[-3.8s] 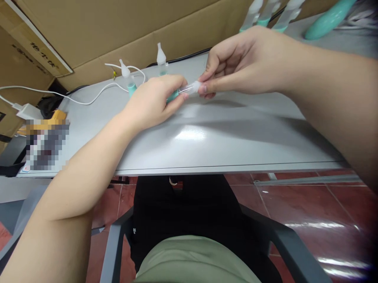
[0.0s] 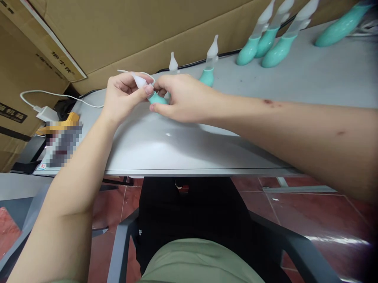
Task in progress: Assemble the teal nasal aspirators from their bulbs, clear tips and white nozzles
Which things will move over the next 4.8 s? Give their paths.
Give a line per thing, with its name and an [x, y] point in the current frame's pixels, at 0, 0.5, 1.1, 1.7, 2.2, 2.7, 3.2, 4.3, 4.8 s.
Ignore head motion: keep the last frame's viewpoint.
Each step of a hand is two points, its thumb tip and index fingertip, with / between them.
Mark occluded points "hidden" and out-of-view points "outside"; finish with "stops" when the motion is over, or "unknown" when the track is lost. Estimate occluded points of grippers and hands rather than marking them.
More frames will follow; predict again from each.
short teal aspirator bulb: [158, 100] [163, 103] [161, 108] [162, 109] [160, 120] [152, 131] stops
short clear tip: [148, 90] [152, 94] [153, 98] [154, 99] [150, 99] [147, 100] [151, 100] [156, 110] [153, 112]
short white nozzle: [140, 81] [142, 86] [143, 86] [144, 87] [140, 80] [142, 88] [155, 90] [157, 102] [158, 103]
left hand: [152, 91]/[148, 85] [158, 90]/[145, 102] [159, 87]/[138, 100] [161, 88]/[140, 101] [157, 79]/[140, 97] [159, 95]/[144, 101] [159, 105]/[145, 95] [158, 122]/[158, 112] [154, 126]/[152, 116]
right hand: [152, 107]/[157, 99] [153, 108]/[156, 104] [155, 116]/[152, 112] [154, 118]/[152, 113] [152, 126]/[155, 121] [146, 139]/[146, 134] [141, 108]/[162, 103] [143, 99]/[155, 103] [148, 105]/[157, 104]

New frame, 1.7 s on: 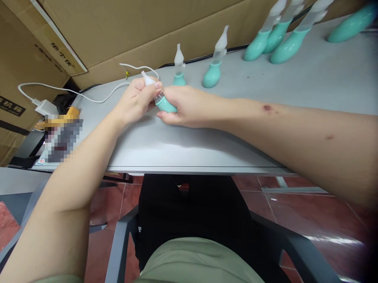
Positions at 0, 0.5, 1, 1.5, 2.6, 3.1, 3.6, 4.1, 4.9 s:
short teal aspirator bulb: [166, 105] [163, 115] [155, 127] stops
short clear tip: [157, 94] [154, 93] [150, 95] [154, 94] [159, 105] [155, 108] [152, 104] [152, 95] [151, 99]
short white nozzle: [148, 80] [144, 73] [145, 81] [159, 84] [161, 97] [162, 98] hidden hidden [158, 107]
left hand: [166, 80]/[142, 95] [162, 71]/[143, 91] [163, 89]/[147, 96] [163, 100]/[148, 89] [161, 118]/[162, 108] [156, 122]/[154, 112] [158, 119]/[152, 107] [165, 110]/[148, 100] [158, 109]/[150, 103]
right hand: [157, 114]/[154, 109] [155, 122]/[157, 117] [148, 135]/[148, 130] [144, 102]/[167, 98] [147, 92]/[159, 97] [151, 100]/[161, 99] [155, 105]/[157, 100] [141, 97]/[160, 97] [142, 102]/[162, 104]

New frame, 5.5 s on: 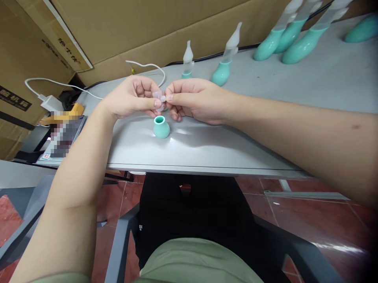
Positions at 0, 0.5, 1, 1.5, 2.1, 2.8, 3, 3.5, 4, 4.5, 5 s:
short teal aspirator bulb: [161, 127] [161, 127] [161, 127] [161, 127] [161, 127] [161, 127] [161, 127] [161, 127] [161, 127] [167, 108] [163, 98]
short clear tip: [158, 97] [159, 100] [160, 100] [157, 101] [157, 109] [158, 111] stops
short white nozzle: [165, 105] [165, 105] [165, 105] [165, 105] [165, 105] [165, 105] [165, 105] [165, 105] [165, 105] [161, 98] [157, 90]
tiny translucent valve: [164, 98] [163, 101] [165, 102] [173, 100] [169, 118] [169, 114] [170, 116] hidden hidden hidden hidden
left hand: [165, 108]/[157, 103] [166, 111]/[155, 105] [166, 112]/[157, 106] [165, 113]/[155, 106] [161, 124]/[158, 113] [161, 126]/[159, 112] [161, 126]/[159, 113] [158, 123]/[156, 110] [157, 100]/[159, 99] [164, 107]/[155, 105] [159, 86]/[147, 88]
right hand: [153, 103]/[168, 102] [156, 107]/[167, 105] [155, 107]/[169, 105] [164, 106]/[178, 100] [176, 118]/[170, 120] [174, 116]/[164, 113] [175, 118]/[166, 117] [171, 111]/[173, 110] [160, 106]/[163, 104] [161, 112]/[165, 107] [161, 104]/[158, 92]

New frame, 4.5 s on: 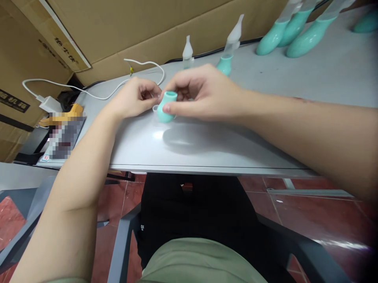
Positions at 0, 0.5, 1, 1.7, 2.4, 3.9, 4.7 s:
short teal aspirator bulb: [167, 107] [163, 96] [165, 100] stops
short white nozzle: [160, 97] [156, 88] [164, 77] [162, 86] [163, 81] [166, 87] [166, 88]
left hand: [163, 106]/[154, 104] [158, 85]/[146, 87] [171, 83]/[147, 84] [178, 91]/[162, 90] [179, 86]/[161, 86] [186, 93]/[169, 86] [181, 96]/[170, 86]
right hand: [161, 111]/[164, 106] [160, 103]/[158, 91] [150, 93]/[165, 82] [155, 92]/[166, 88] [149, 86]/[160, 80] [148, 93]/[175, 82] [153, 93]/[178, 83]

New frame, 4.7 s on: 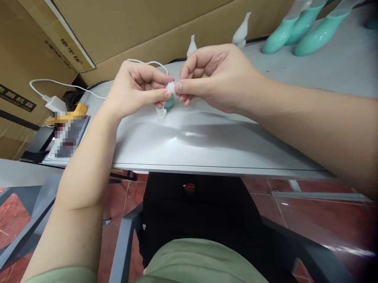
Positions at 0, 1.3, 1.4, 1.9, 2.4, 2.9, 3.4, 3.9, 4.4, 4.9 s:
short white nozzle: [171, 87] [159, 125] stops
teal aspirator bulb: hidden hidden [189, 83] [189, 83] [194, 56] [199, 50] [212, 69] [205, 70] [198, 77] [203, 80]
clear tip: hidden hidden hidden [191, 64] [211, 32] [215, 33] [229, 58] [247, 39] [241, 55] [228, 76]
white pointed nozzle: [192, 46] [192, 46] [192, 46] [191, 48] [231, 3] outside [267, 29] [272, 22] [277, 15] [252, 42]
left hand: [185, 95]/[174, 85] [163, 128]/[159, 125] [163, 129]/[160, 125] [183, 110]/[162, 108] [199, 68]/[214, 31] [205, 59]/[212, 61] [216, 76]/[216, 84] [211, 78]/[213, 79] [202, 91]/[211, 68] unknown
right hand: [157, 92]/[182, 82] [178, 96]/[187, 96] [190, 73]/[198, 63] [183, 74]/[186, 67] [204, 6]/[218, 26] outside/[231, 18] [211, 45]/[239, 45] [236, 15]/[250, 36] [224, 44]/[243, 47] [213, 74]/[225, 70]

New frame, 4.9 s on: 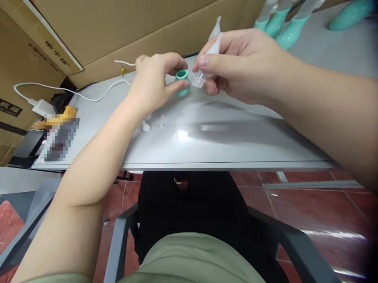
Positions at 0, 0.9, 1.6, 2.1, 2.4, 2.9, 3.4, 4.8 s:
teal aspirator bulb: [180, 81] [190, 90] stops
clear tip: [201, 77] [196, 73] [193, 79] [196, 85] [197, 85] [184, 81] [187, 83] [186, 83]
white pointed nozzle: [214, 47] [211, 46] [207, 60] [201, 76] [202, 75] [197, 117] [193, 123] [193, 123]
right hand: [186, 76]/[199, 72] [184, 72]/[198, 67] [187, 69]/[191, 74] [188, 69]/[186, 77] [191, 63]/[188, 78] [188, 114]/[189, 113] [186, 102]/[197, 103] [185, 86]/[195, 82]

